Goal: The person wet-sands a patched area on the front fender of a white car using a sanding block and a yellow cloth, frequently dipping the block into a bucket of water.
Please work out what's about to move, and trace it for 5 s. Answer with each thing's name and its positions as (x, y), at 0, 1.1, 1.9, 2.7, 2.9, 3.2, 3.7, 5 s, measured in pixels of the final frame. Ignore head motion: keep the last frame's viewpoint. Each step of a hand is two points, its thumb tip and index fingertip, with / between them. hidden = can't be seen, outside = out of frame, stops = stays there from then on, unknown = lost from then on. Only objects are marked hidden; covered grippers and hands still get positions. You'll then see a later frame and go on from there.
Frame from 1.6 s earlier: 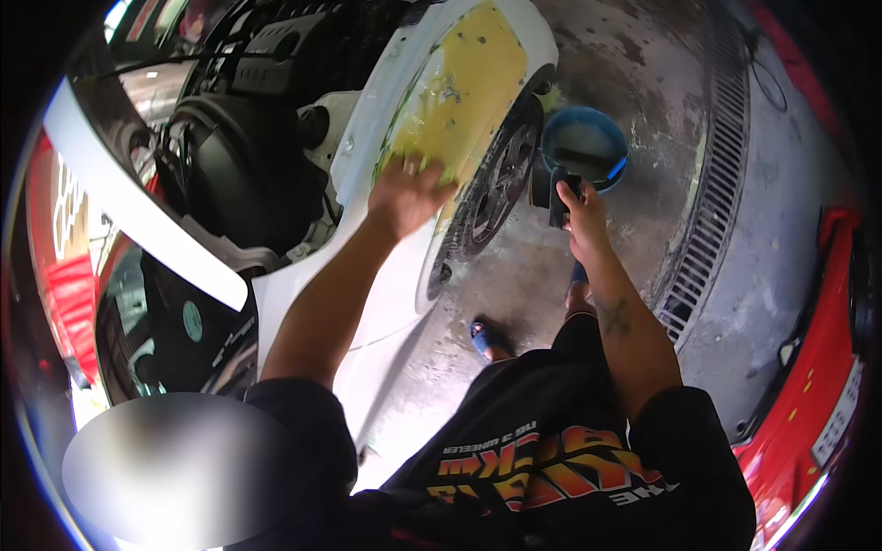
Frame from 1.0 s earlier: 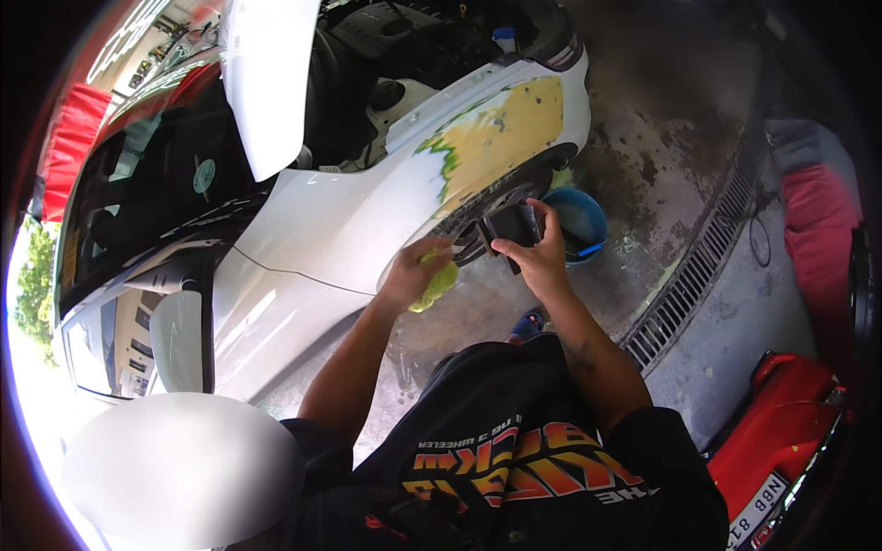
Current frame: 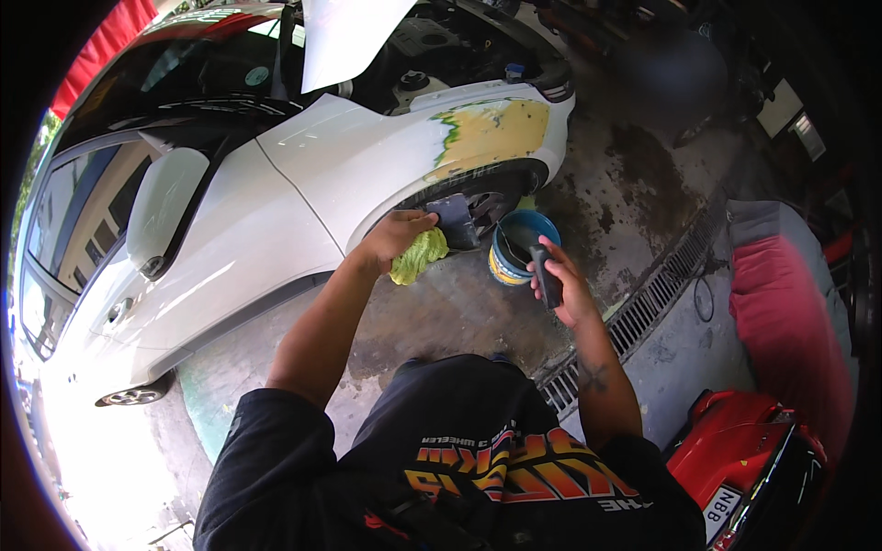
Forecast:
yellow cloth: (418, 256) (445, 259) (369, 261) (340, 252) (323, 251) (345, 264) (351, 260) (362, 261)
black sanding block: (546, 277) (484, 251) (449, 232) (419, 223) (401, 243) (411, 200) (434, 216) (436, 212)
dark sandpaper sheet: (452, 220) (442, 214) (411, 243) (379, 227) (375, 252) (388, 238) (392, 221) (402, 228)
left hand: (438, 218)/(435, 225) (457, 208)/(461, 232) (396, 230)/(396, 244) (354, 217)/(365, 215) (349, 248)/(370, 231) (376, 253)/(365, 250) (375, 236)/(392, 222) (385, 228)/(384, 237)
right hand: (538, 264)/(534, 238) (490, 247)/(476, 230) (418, 236)/(440, 225) (390, 235)/(405, 219) (395, 263)/(395, 233) (400, 222)/(407, 189) (407, 209)/(427, 199) (408, 219)/(425, 204)

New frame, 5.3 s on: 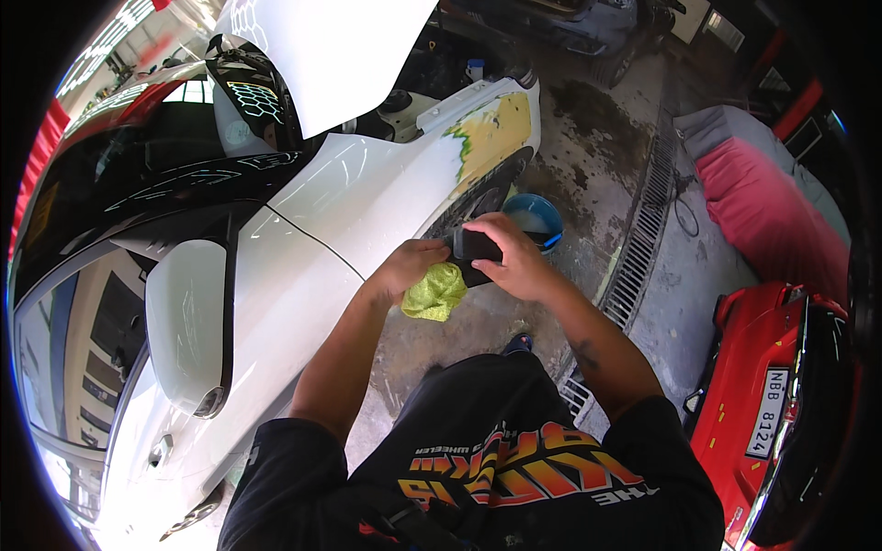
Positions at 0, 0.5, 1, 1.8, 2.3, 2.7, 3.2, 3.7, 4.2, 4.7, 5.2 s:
yellow cloth: (434, 292) (428, 301) (482, 298) (543, 233) (522, 245) (511, 253) (525, 143) (451, 125) (430, 125) stops
black sanding block: (475, 248) (472, 263) (523, 268) (572, 227) (552, 234) (539, 239) (588, 229) (472, 145) (434, 165) (470, 136) (441, 164)
dark sandpaper sheet: (473, 258) (470, 272) (520, 273) (572, 227) (552, 234) (539, 239) (588, 229) (472, 145) (434, 165) (470, 136) (441, 164)
left hand: (446, 251)/(451, 254) (448, 260)/(454, 268) (519, 273)/(508, 262) (553, 215)/(545, 221) (512, 263)/(508, 252) (520, 250)/(510, 244) (522, 151)/(528, 132) (448, 136)/(455, 112) (436, 123)/(428, 108) (437, 118)/(431, 111) (441, 117)/(427, 109)
right hand: (479, 264)/(473, 227) (479, 280)/(460, 246) (522, 285)/(518, 255) (566, 232)/(568, 222) (528, 248)/(537, 246) (540, 232)/(540, 234) (589, 215)/(587, 220) (466, 149)/(482, 137) (429, 179)/(436, 156) (467, 143)/(479, 132) (432, 174)/(449, 159)

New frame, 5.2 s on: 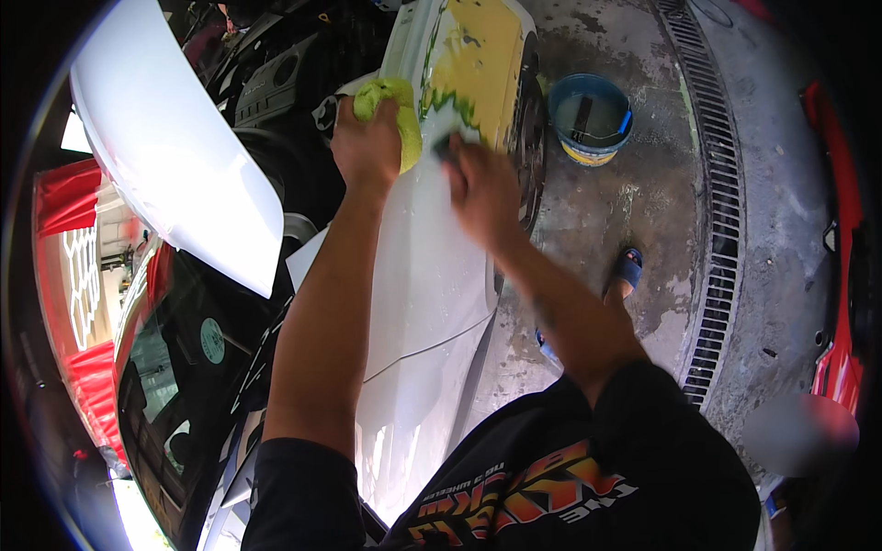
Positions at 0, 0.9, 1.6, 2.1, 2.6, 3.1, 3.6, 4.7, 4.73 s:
black sanding block: (448, 149) (457, 144) (433, 178) (438, 115) (456, 75) (450, 153) (444, 147) (427, 152) (428, 132)
dark sandpaper sheet: (448, 149) (457, 144) (433, 178) (438, 115) (456, 75) (450, 153) (444, 147) (427, 152) (428, 132)
left hand: (391, 100)/(366, 100) (391, 98)/(369, 100) (375, 107)/(363, 104) (386, 97)/(354, 93) (389, 94)/(378, 94) (387, 96)/(373, 95) (383, 96)/(369, 95) (370, 99)/(367, 97) (373, 99)/(371, 97)
right hand: (448, 168)/(453, 135) (459, 166)/(460, 134) (436, 194)/(431, 159) (446, 138)/(437, 105) (460, 97)/(461, 65) (452, 172)/(454, 143) (452, 166)/(447, 134) (435, 173)/(426, 141) (438, 151)/(430, 120)

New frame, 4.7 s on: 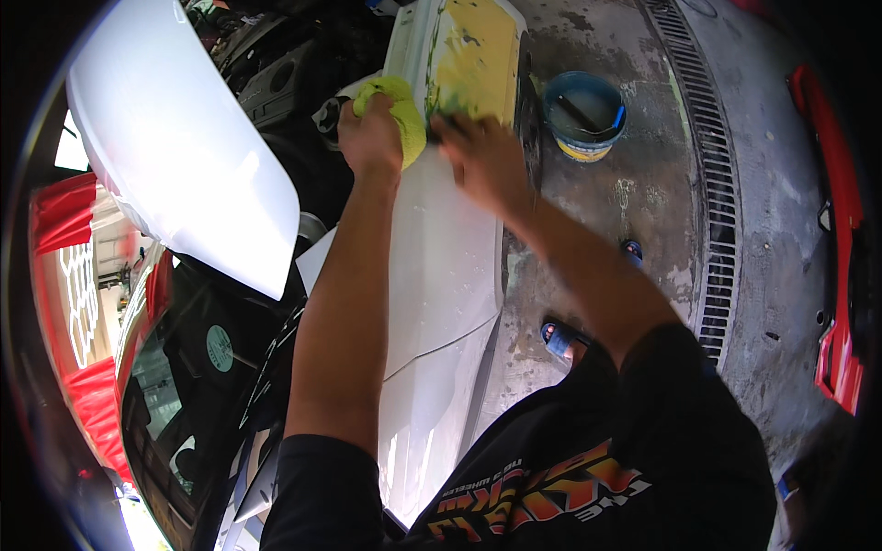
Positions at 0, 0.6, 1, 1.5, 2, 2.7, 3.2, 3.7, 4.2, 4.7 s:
black sanding block: (438, 129) (445, 157) (444, 158) (446, 92) (462, 105) (466, 64) (459, 128) (478, 199) (490, 139) (504, 106)
dark sandpaper sheet: (438, 129) (445, 157) (444, 158) (446, 92) (462, 105) (466, 64) (459, 128) (478, 199) (490, 139) (504, 106)
left hand: (384, 96)/(380, 96) (387, 97)/(380, 96) (387, 97)/(379, 96) (391, 93)/(385, 94) (402, 95)/(382, 96) (411, 93)/(384, 95) (409, 98)/(381, 97) stops
right hand: (448, 148)/(440, 117) (450, 161)/(442, 128) (449, 159)/(439, 129) (453, 114)/(449, 87) (466, 119)/(470, 96) (465, 90)/(469, 71) (464, 148)/(467, 118) (479, 201)/(482, 174) (490, 157)/(496, 132) (498, 127)/(504, 105)

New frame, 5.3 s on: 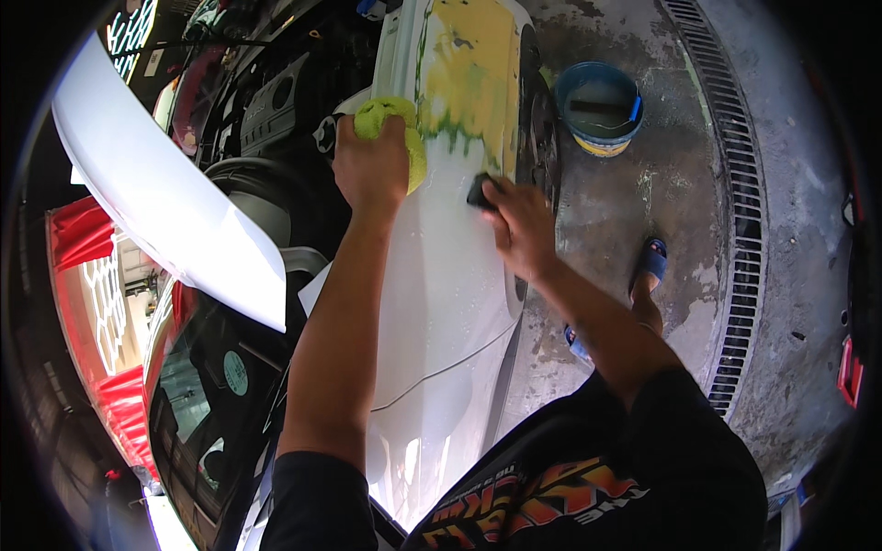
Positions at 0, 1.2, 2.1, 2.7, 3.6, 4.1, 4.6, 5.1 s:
yellow cloth: (395, 132) (393, 131) (401, 125) (396, 130) (400, 127) (402, 145) (363, 146) (390, 135)
black sanding block: (484, 193) (477, 172) (468, 69) (443, 172) (481, 91) (604, 172) (435, 113) (442, 45)
dark sandpaper sheet: (484, 193) (477, 172) (468, 69) (443, 172) (481, 91) (604, 172) (435, 113) (442, 45)
left hand: (393, 118)/(371, 123) (392, 117)/(365, 118) (395, 114)/(370, 115) (390, 123)/(367, 126) (402, 123)/(367, 126) (415, 156)/(399, 120) (345, 132)/(340, 131) (368, 121)/(365, 117)
right hand: (489, 187)/(484, 158) (487, 182)/(484, 152) (469, 95)/(469, 73) (456, 175)/(440, 143) (475, 116)/(478, 93) (589, 152)/(582, 146) (429, 111)/(450, 89) (429, 46)/(446, 43)

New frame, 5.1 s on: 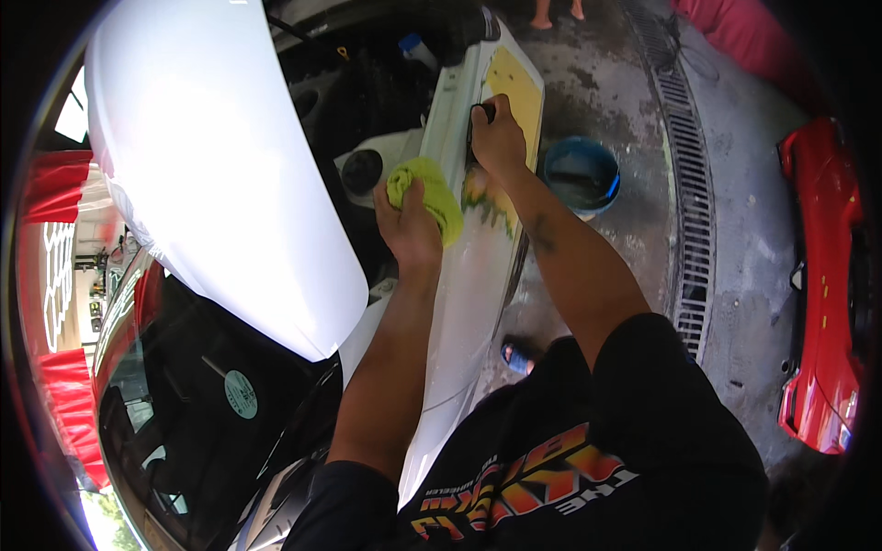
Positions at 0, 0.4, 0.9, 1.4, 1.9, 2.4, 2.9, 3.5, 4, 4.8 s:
black sanding block: (481, 121) (475, 132) (461, 201) (478, 107) (485, 81) (476, 132) (481, 88) (478, 103) (494, 56) (481, 100)
dark sandpaper sheet: (481, 121) (475, 132) (461, 201) (478, 107) (485, 81) (476, 132) (481, 88) (478, 103) (494, 56) (481, 100)
left hand: (412, 179)/(406, 173) (412, 187)/(406, 183) (411, 187)/(404, 183) (411, 191)/(402, 190) (418, 187)/(401, 186) (419, 192)/(401, 190) stops
right hand: (472, 120)/(483, 119) (469, 124)/(479, 124) (456, 176)/(467, 167) (468, 110)/(479, 111) (478, 84)/(486, 92) (472, 106)/(481, 108) (479, 78)/(486, 84) (476, 81)/(483, 84) (489, 55)/(496, 63) (478, 79)/(485, 83)

